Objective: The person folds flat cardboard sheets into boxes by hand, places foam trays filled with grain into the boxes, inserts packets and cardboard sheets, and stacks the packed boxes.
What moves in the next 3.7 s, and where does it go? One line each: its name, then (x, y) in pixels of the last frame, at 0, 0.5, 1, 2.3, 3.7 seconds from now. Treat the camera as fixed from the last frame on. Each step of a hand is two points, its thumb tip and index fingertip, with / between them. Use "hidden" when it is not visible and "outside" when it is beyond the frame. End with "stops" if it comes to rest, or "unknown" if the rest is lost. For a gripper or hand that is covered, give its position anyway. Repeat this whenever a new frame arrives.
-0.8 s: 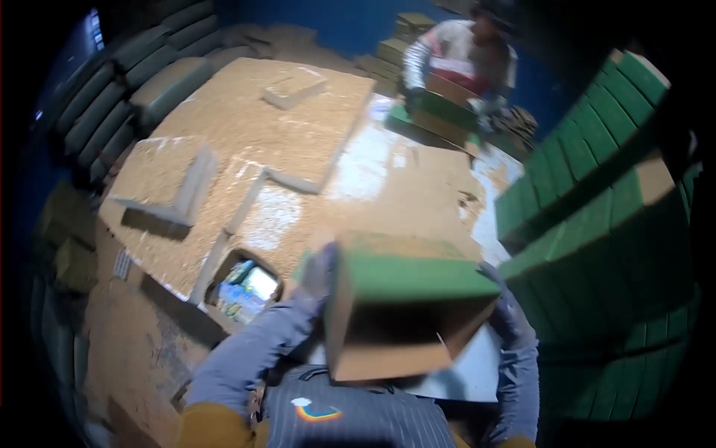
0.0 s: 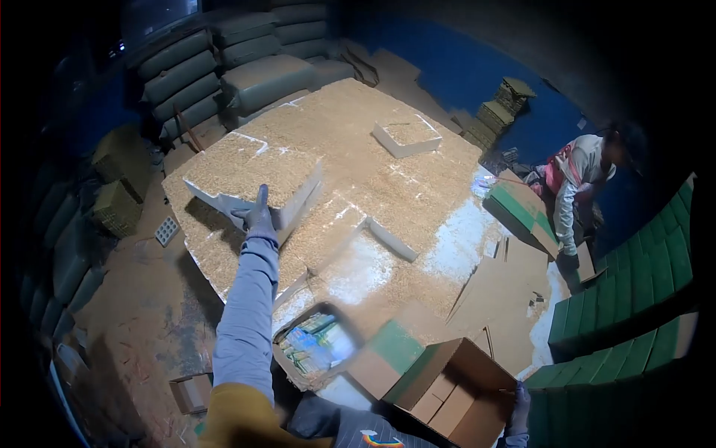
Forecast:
green and brown cardboard box: (453, 394) (463, 396) (458, 408) stops
white foam tray of grain: (280, 188) (382, 265) (513, 354) (435, 400) hidden
brown cardboard sheet: hidden hidden hidden (518, 338) (466, 418)
left hand: (259, 188)/(237, 210) (334, 247)/(314, 225) (474, 352)/(471, 329) (346, 348)/(339, 339) (413, 401)/(415, 390)
right hand: (520, 384)/(510, 385) (518, 384)/(510, 384) (520, 371)/(512, 368) (550, 354)/(553, 350) (482, 437)/(483, 427)

